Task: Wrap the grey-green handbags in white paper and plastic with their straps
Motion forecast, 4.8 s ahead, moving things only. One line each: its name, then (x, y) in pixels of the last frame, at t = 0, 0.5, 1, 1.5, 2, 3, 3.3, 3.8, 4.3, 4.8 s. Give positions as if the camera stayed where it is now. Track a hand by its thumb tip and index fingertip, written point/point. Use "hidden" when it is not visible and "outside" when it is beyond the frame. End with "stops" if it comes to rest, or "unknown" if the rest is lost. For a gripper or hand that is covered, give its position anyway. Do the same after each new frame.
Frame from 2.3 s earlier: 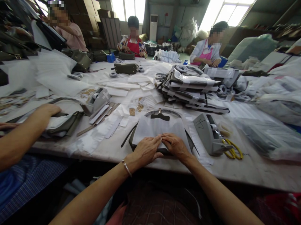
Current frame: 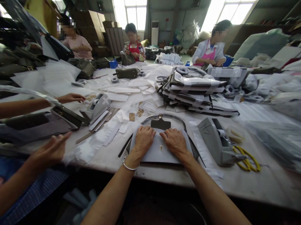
left hand: (154, 132)/(153, 133) (154, 130)/(151, 132) (154, 129)/(151, 133) (148, 129)/(150, 129) (146, 130)/(150, 131) (159, 145)/(161, 150) (164, 168)/(164, 155) (162, 167)/(163, 157) (163, 170)/(163, 158) (162, 166)/(161, 159)
right hand: (161, 134)/(165, 136) (161, 132)/(167, 136) (165, 128)/(171, 121) (170, 126)/(167, 132) (161, 136)/(167, 134) (162, 141)/(163, 133) (162, 139)/(162, 132) (161, 150)/(158, 152) (161, 148)/(161, 151) (159, 148)/(161, 152)

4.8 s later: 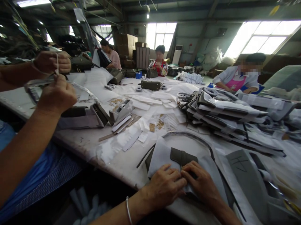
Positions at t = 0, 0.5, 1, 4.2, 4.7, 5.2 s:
grey-green handbag: (181, 167) (182, 166) (182, 165) hidden (188, 170) (188, 170)
white wrapping sheet: (176, 169) (178, 170) (186, 174) stops
folded white foam strip: hidden hidden hidden (193, 171) (188, 168) (184, 173)
left hand: (185, 194)/(185, 185) (179, 190)/(181, 189) (160, 133)/(162, 131) (168, 155)/(170, 151) (167, 156)/(169, 152) (176, 176)/(176, 164)

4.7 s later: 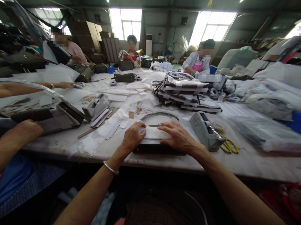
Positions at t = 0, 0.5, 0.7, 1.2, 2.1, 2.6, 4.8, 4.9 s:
white wrapping sheet: (158, 141) (158, 141) (158, 141) (158, 141) (158, 141) (158, 141) (157, 135) (158, 135)
folded white foam strip: (159, 134) (157, 138) (158, 141) (157, 137) (160, 142) (164, 142) (157, 138) (158, 137)
left hand: (143, 131)/(145, 127) (152, 142)/(152, 134) (152, 148)/(154, 136) (140, 141)/(144, 141) (142, 150)/(143, 151) (151, 148)/(155, 143) unknown
right hand: (163, 139)/(159, 129) (164, 146)/(160, 135) (166, 147)/(161, 137) (166, 144)/(160, 136) (168, 148)/(158, 145) (162, 151)/(157, 140) (161, 143)/(157, 136) (161, 143)/(157, 136)

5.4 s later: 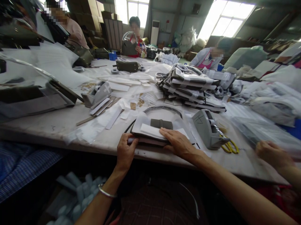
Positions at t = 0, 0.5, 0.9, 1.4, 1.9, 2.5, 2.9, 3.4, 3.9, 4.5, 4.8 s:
grey-green handbag: (161, 128) (162, 129) (162, 128) (162, 128) (161, 126) (159, 126) (157, 123) stops
white wrapping sheet: (160, 129) (161, 130) (161, 130) (161, 130) (161, 127) (158, 127) (156, 125) stops
folded white foam strip: (162, 134) (163, 133) (162, 135) (162, 135) (162, 129) (159, 129) (158, 129) (157, 128) (157, 123) stops
left hand: (136, 137)/(134, 136) (160, 141)/(167, 132) (157, 140)/(164, 134) (160, 144)/(165, 135) (159, 136)/(164, 130) (159, 136)/(161, 131) (159, 135)/(162, 130) (159, 134)/(164, 129) (155, 132)/(163, 126) stops
right hand: (166, 146)/(159, 131) (165, 142)/(160, 134) (177, 142)/(167, 134) (179, 143)/(169, 135) (169, 139)/(164, 128) (168, 137)/(163, 132) (176, 139)/(167, 130) (177, 139)/(171, 129) (204, 153)/(203, 148) (204, 160)/(201, 149) (198, 163)/(194, 152)

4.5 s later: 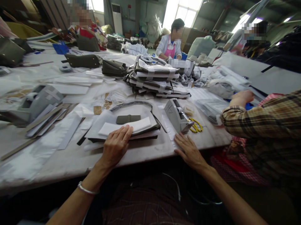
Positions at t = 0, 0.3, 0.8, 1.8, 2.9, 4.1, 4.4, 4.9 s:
grey-green handbag: (127, 124) (127, 125) (127, 125) (128, 126) (120, 123) (123, 124) (126, 127) (126, 127)
white wrapping sheet: (127, 125) (127, 126) (126, 127) (127, 127) (119, 122) (122, 124) (126, 128) (126, 128)
folded white foam strip: (125, 128) (126, 128) (126, 128) (127, 129) (119, 123) (121, 126) (127, 132) (128, 132)
thin white paper band: (172, 136) (172, 136) (172, 136) (172, 136) (163, 139) (146, 154) (143, 157) (143, 157)
left hand: (126, 138)/(134, 127) (126, 138)/(133, 128) (126, 138)/(133, 129) (125, 139)/(133, 129) (119, 137)/(122, 124) (117, 138)/(125, 126) (128, 140)/(132, 133) (129, 139)/(134, 132)
right hand: (177, 147)/(174, 138) (173, 152)/(168, 143) (165, 156)/(169, 141) (171, 154)/(170, 142) (165, 148)/(163, 151) unknown

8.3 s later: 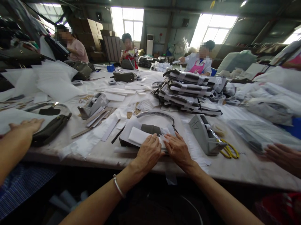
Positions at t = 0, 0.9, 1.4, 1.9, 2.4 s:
thin white paper band: (171, 175) (170, 174) (173, 171) (167, 161) (167, 138)
left hand: (163, 152)/(160, 145) (161, 149)/(168, 145) (163, 152)/(169, 145) (164, 154)/(169, 147) (165, 154)/(170, 148)
right hand: (166, 141)/(162, 139) (177, 182)/(171, 173) (177, 175)/(170, 174) (172, 159)/(166, 161) (161, 131)/(161, 133)

